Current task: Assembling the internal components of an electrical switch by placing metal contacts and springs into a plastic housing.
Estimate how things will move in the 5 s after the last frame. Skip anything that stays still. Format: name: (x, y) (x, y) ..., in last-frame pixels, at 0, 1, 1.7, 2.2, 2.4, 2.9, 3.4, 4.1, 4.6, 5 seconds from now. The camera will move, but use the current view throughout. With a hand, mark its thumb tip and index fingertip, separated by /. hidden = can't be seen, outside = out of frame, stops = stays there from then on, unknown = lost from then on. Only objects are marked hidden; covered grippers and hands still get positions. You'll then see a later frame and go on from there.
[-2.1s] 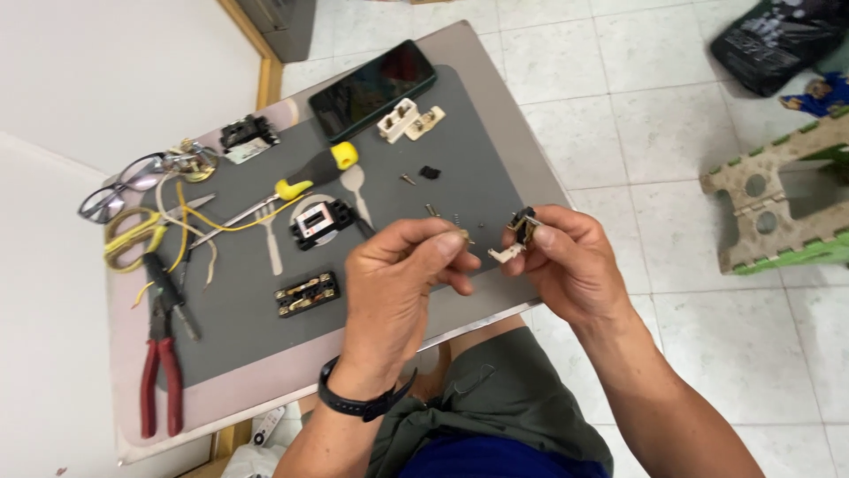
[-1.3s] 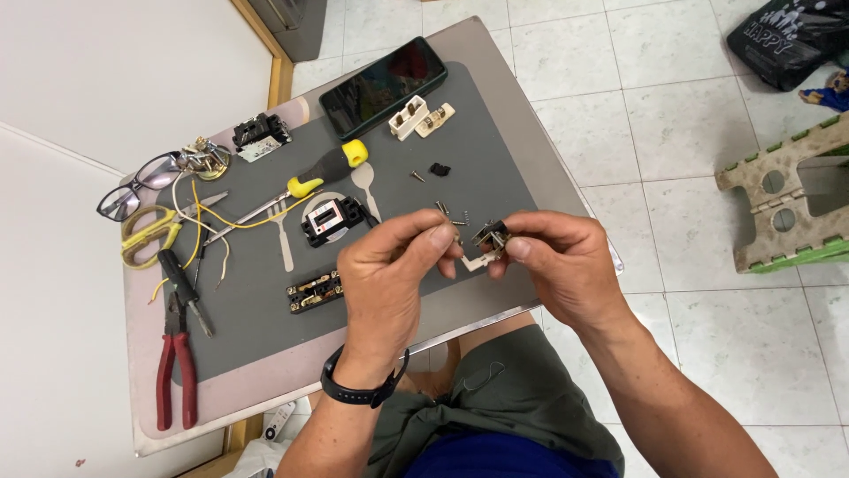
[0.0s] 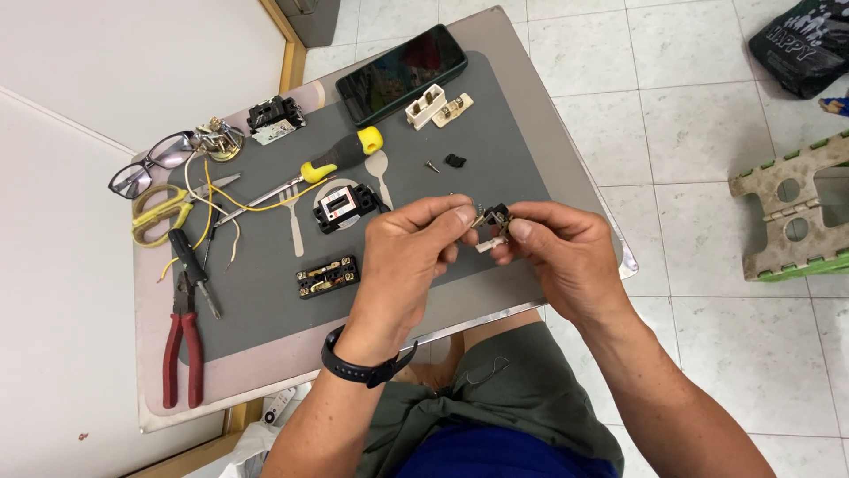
black and brass switch mechanism with white lever: (495, 222) (503, 229) (505, 231) (501, 229) (502, 228) (498, 232) stops
small brass pin: (476, 220) (469, 233) (468, 226) (482, 226) (483, 226) (488, 234) (487, 238) (492, 247) hidden hidden
left hand: (468, 214)/(472, 202) (464, 244)/(464, 202) (457, 224)/(461, 207) (469, 231)/(477, 220) (469, 232)/(478, 221) (473, 242)/(486, 234) (473, 243)/(484, 231) (485, 258)/(488, 240) (496, 254)/(490, 235) (484, 248)/(484, 237)

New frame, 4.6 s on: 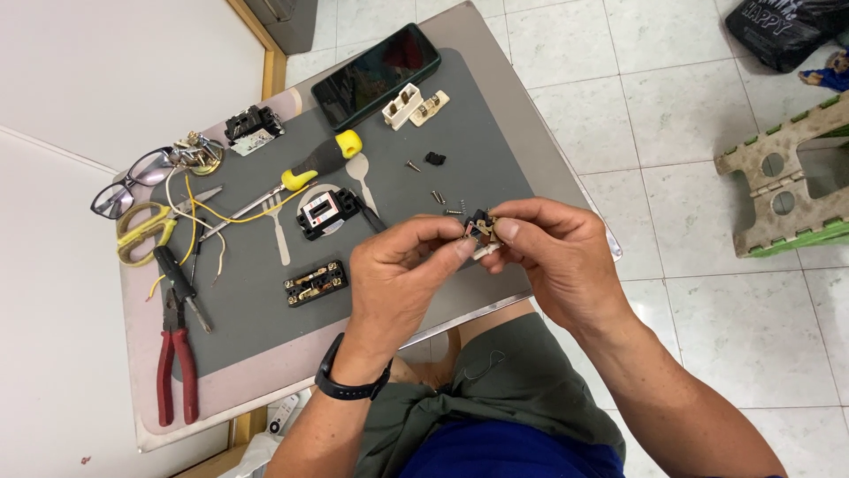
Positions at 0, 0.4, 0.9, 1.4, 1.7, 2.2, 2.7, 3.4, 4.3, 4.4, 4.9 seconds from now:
black and brass switch mechanism with white lever: (480, 228) (478, 230) (473, 254) (470, 274) (477, 262) (481, 247) (475, 244) (478, 249) (489, 226) (491, 225) (498, 232)
left hand: (474, 248)/(467, 230) (462, 243)/(461, 233) (444, 257)/(454, 252) (452, 270)/(469, 267) (453, 263)/(468, 254) (458, 252)/(465, 234) (469, 253)/(474, 222) (471, 258)/(477, 231) (458, 234)/(468, 218) (460, 234)/(471, 219) (459, 242)/(471, 233)
right hand: (499, 225)/(489, 214) (497, 231)/(486, 216) (494, 253)/(486, 237) (490, 271)/(478, 252) (497, 260)/(486, 242) (496, 259)/(493, 233) (474, 260)/(474, 230) (486, 254)/(479, 229) (497, 248)/(504, 202) (499, 245)/(509, 191) (514, 247)/(530, 191)

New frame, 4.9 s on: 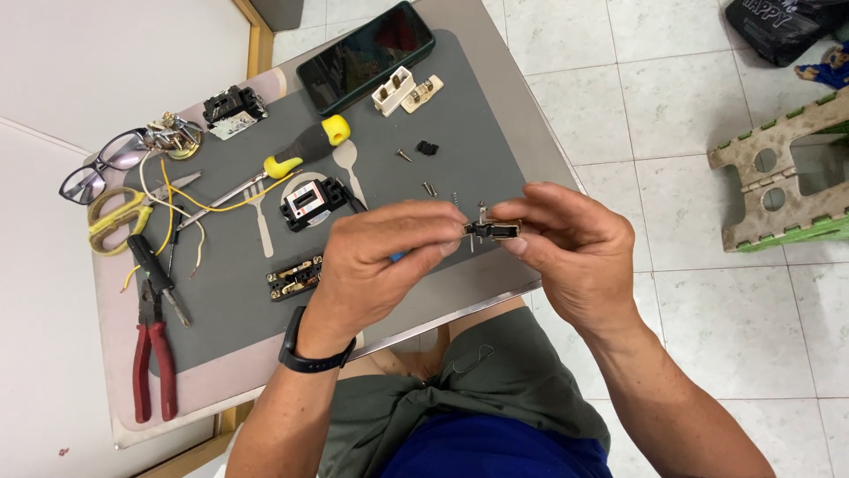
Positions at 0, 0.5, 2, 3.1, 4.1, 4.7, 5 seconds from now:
black and brass switch mechanism with white lever: (494, 230) (494, 219) (485, 231) (472, 195) (479, 203) (463, 201) (464, 213)
left hand: (452, 240)/(465, 231) (454, 239)/(467, 224) (455, 231)/(463, 213) (441, 222)/(448, 193) (450, 202)/(464, 188) (436, 189)/(452, 180) (444, 194)/(458, 186)
right hand: (509, 245)/(528, 186) (511, 233)/(521, 184) (511, 228)/(497, 211) (494, 200)/(486, 183) (496, 202)/(487, 187) (477, 223)/(477, 188) (476, 231)/(473, 192)

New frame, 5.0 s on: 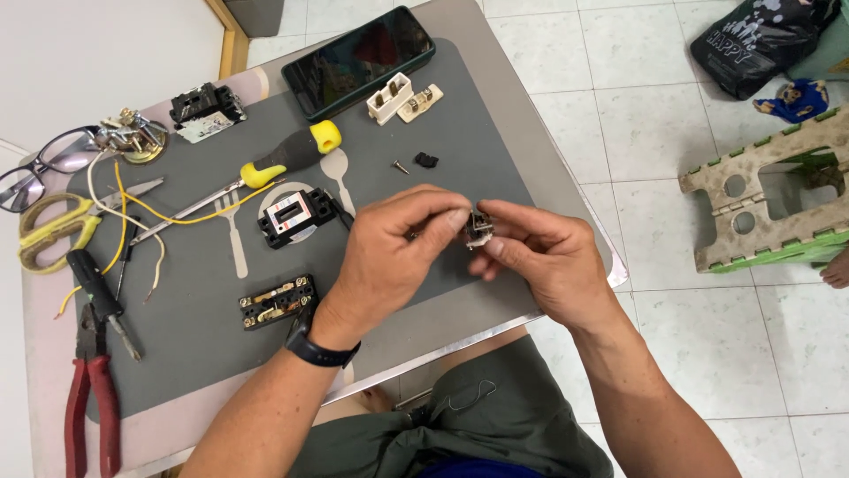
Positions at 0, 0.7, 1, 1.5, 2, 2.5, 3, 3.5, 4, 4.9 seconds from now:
black and brass switch mechanism with white lever: (478, 228) (485, 217) (485, 216) (488, 218) (487, 215) (481, 218) (484, 220) (486, 220) (491, 213) (541, 187)
left hand: (460, 207)/(476, 198) (472, 225)/(480, 200) (466, 221)/(474, 195) (467, 220)/(475, 194) (467, 221)/(473, 194) (468, 226)/(473, 193) (474, 232)/(477, 198) (479, 230)/(481, 200) (479, 229)/(476, 189) (460, 237)/(456, 204)
right hand: (486, 249)/(484, 206) (494, 225)/(487, 198) (498, 233)/(486, 197) (508, 238)/(485, 203) (500, 241)/(488, 197) (490, 246)/(485, 199) (490, 246)/(486, 202) (493, 244)/(490, 201) (507, 234)/(498, 200) (550, 209)/(554, 176)

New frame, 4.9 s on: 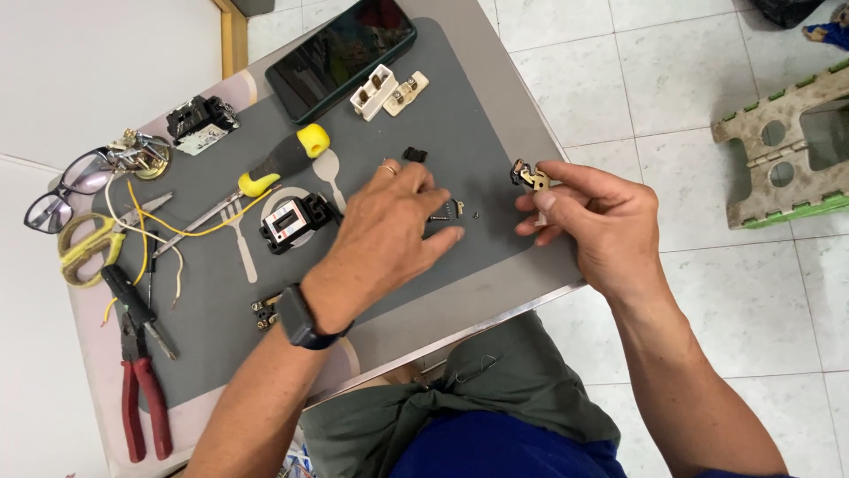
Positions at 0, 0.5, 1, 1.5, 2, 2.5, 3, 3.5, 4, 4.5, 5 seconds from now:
black and brass switch mechanism with white lever: (529, 177) (524, 179) (524, 172) (524, 176) (510, 188) (500, 216) (503, 242) (505, 230) (500, 230) (493, 221) (471, 219)
small brass pin: (459, 208) (459, 208) (459, 208) (456, 192) hidden hidden hidden hidden hidden hidden (449, 270)
left hand: (450, 232)/(445, 197) (439, 233)/(438, 223) (444, 196)/(456, 196) (446, 196)/(430, 208) (433, 203)/(454, 187) (502, 256)/(481, 196) (508, 261)/(498, 222) (435, 232)/(447, 199) (448, 228)/(458, 214) (464, 261)/(471, 216) (440, 232)/(433, 235)
right hand: (539, 200)/(543, 164) (534, 200)/(534, 168) (537, 193)/(538, 159) (536, 197)/(537, 164) (518, 209)/(520, 173) (511, 238)/(519, 213) (516, 256)/(521, 246) (515, 245)/(515, 220) (516, 240)/(509, 215) (506, 234)/(503, 204) (488, 237)/(481, 201)

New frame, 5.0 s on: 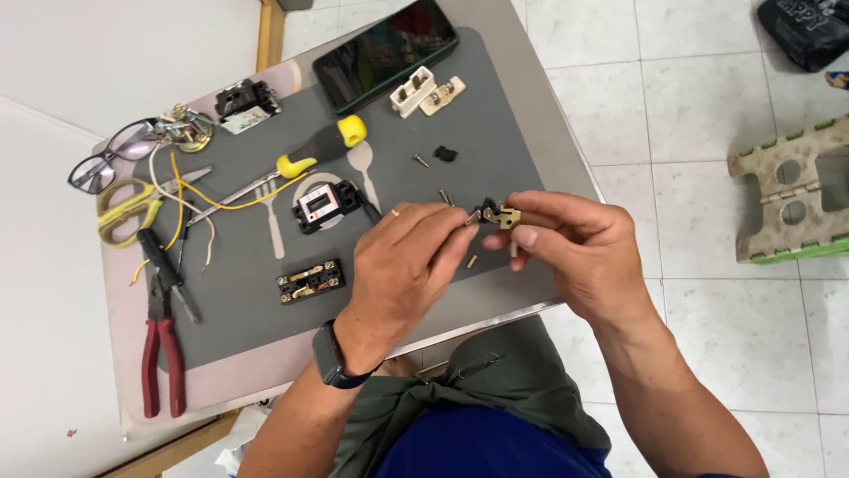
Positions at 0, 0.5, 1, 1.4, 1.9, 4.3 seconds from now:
black and brass switch mechanism with white lever: (499, 215) (482, 212) (473, 218) (472, 212) (510, 214) hidden
white plastic bag of wires: (241, 442) (241, 442) (241, 442) (241, 442) (241, 442) outside
left hand: (469, 224)/(463, 225) (454, 250)/(441, 227) (447, 244)/(450, 216) (432, 228)/(449, 214) (465, 251)/(471, 233) outside
right hand: (512, 234)/(508, 200) (500, 229)/(494, 196) (492, 223)/(486, 196) (494, 213)/(486, 191) (522, 230)/(517, 196) (331, 473)/(323, 456)

